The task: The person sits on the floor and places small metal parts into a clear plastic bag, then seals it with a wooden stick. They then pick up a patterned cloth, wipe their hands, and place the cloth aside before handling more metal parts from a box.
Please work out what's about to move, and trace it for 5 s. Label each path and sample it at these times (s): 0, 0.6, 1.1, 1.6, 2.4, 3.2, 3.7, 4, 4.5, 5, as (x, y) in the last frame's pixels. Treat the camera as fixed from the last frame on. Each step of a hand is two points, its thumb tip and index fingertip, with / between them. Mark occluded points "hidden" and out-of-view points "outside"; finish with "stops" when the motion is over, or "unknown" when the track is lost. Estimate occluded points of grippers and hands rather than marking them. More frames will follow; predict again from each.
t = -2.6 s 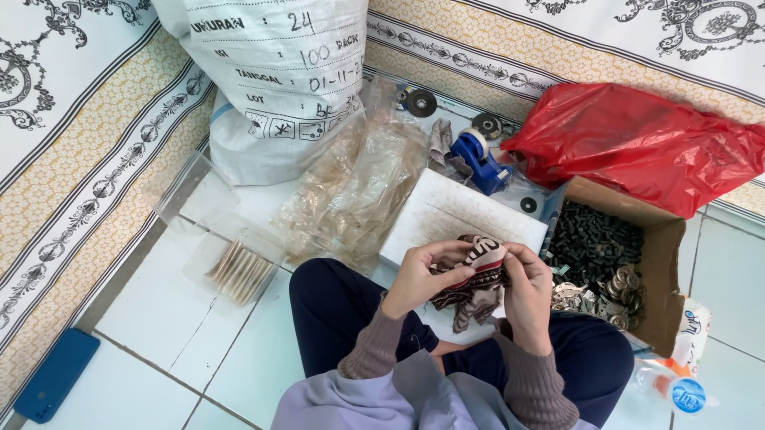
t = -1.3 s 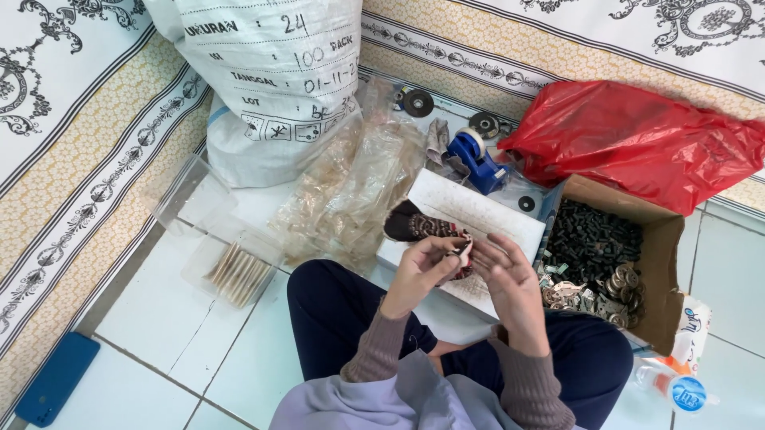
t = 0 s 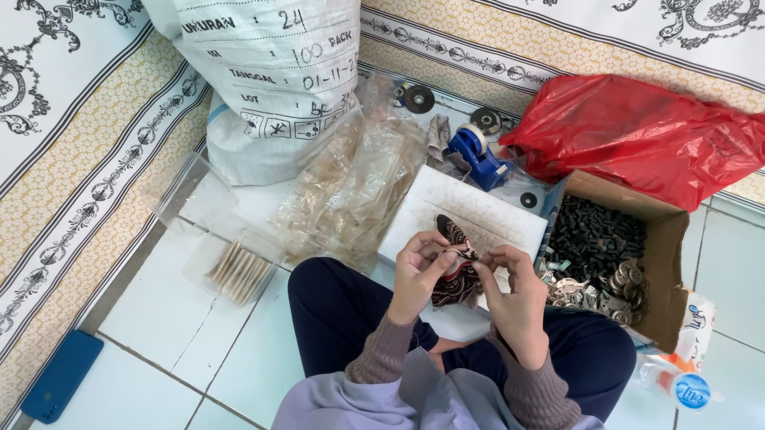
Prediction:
brown patterned cloth: (457, 268) (448, 260) (455, 264) (446, 268) (466, 253) (474, 253) (457, 260) (462, 238) (464, 283) (458, 261)
left hand: (456, 252)/(449, 242) (437, 244)/(434, 238) (440, 246)/(442, 241) (426, 237)/(428, 234) (481, 259)/(470, 239) (474, 232)/(471, 241) (452, 219)/(458, 226) (474, 238)/(479, 226) (474, 248)/(486, 250) (442, 225)/(467, 223)
right hand: (479, 264)/(492, 250) (503, 269)/(518, 249) (470, 278)/(502, 271) (497, 278)/(516, 247) (536, 267)/(498, 244) (503, 281)/(474, 249) (549, 274)/(500, 249) (533, 270)/(487, 238) (526, 290)/(494, 244) (564, 288)/(516, 242)

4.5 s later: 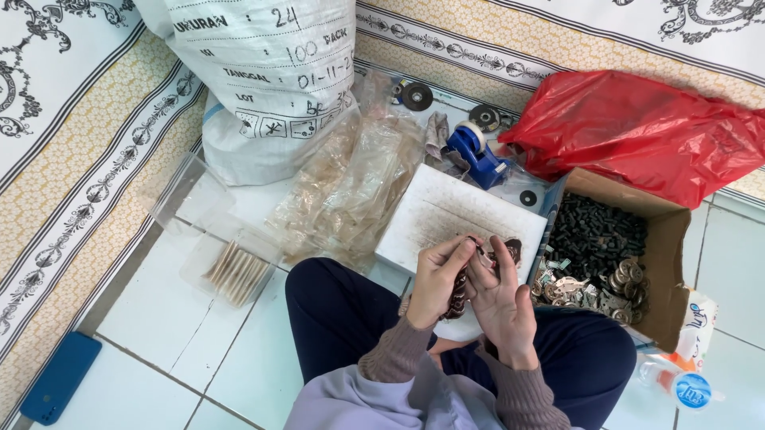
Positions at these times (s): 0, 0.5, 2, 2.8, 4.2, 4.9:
brown patterned cloth: (463, 277) (457, 255) (464, 269) (461, 263) (436, 271) (470, 268)
left hand: (473, 243)/(485, 244) (441, 219)/(466, 217) (471, 228)/(483, 238) (466, 223)/(479, 218) (441, 223)/(462, 228) (457, 244)/(459, 226)
right hand: (526, 284)/(494, 238) (563, 282)/(515, 236) (561, 284)/(518, 226) (477, 248)/(478, 238) (488, 264)/(487, 265) (502, 245)/(503, 243)

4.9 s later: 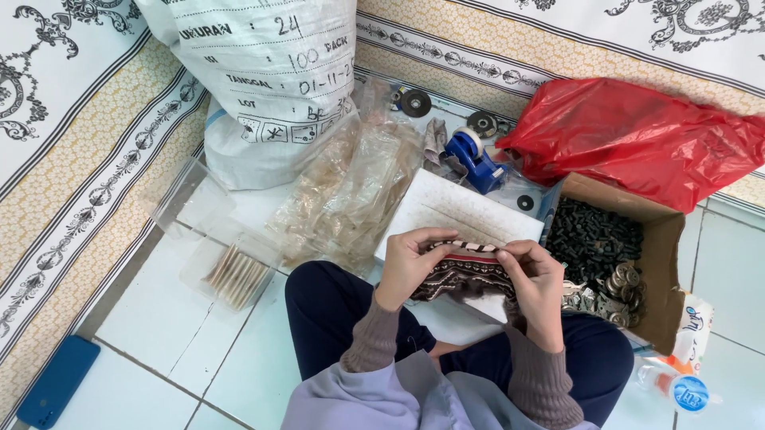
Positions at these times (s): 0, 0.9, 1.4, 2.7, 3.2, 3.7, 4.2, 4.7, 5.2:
brown patterned cloth: (467, 272) (461, 267) (459, 288) (453, 263) (465, 256) (456, 246) (524, 194) (515, 192) (515, 192)
left hand: (455, 249)/(457, 231) (442, 230)/(435, 238) (419, 221)/(408, 247) (412, 228)/(415, 225) (467, 262)/(462, 254) (449, 242)/(452, 230) (492, 213)/(494, 204) (491, 221)/(495, 212) (578, 283)/(580, 270)
right hand: (499, 250)/(500, 248) (506, 256)/(499, 271) (486, 269)/(485, 277) (501, 263)/(503, 261) (484, 263)/(485, 258) (463, 254)/(468, 242) (533, 182)/(539, 178) (517, 207)/(516, 201) (586, 280)/(589, 276)

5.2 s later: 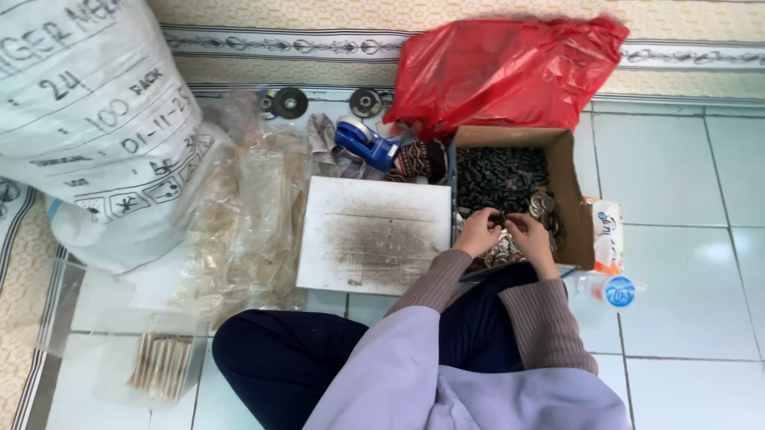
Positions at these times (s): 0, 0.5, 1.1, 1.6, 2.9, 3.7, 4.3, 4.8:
left hand: (499, 226)/(498, 212) (473, 243)/(471, 227) (467, 245)/(468, 236) (464, 240)/(463, 223) (465, 241)/(466, 228) (479, 212)/(479, 209) (475, 211)/(475, 212) (485, 211)/(482, 210)
right hand: (506, 221)/(509, 214) (490, 246)/(493, 233) (482, 254)/(483, 248) (479, 242)/(467, 219) (478, 239)/(476, 225) (493, 212)/(490, 208) (493, 210)/(488, 212) (487, 212)/(483, 214)

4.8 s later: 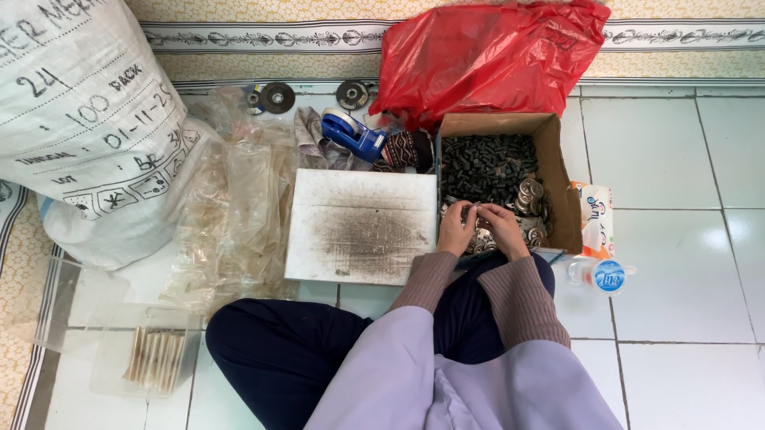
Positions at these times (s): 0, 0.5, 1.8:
small silver metal part: (473, 210) (452, 200) (374, 236)
left hand: (473, 205)/(471, 204) (448, 199)/(449, 207) (377, 236)/(367, 226)
right hand: (475, 206)/(471, 208) (460, 212)/(459, 209) (395, 235)/(389, 229)

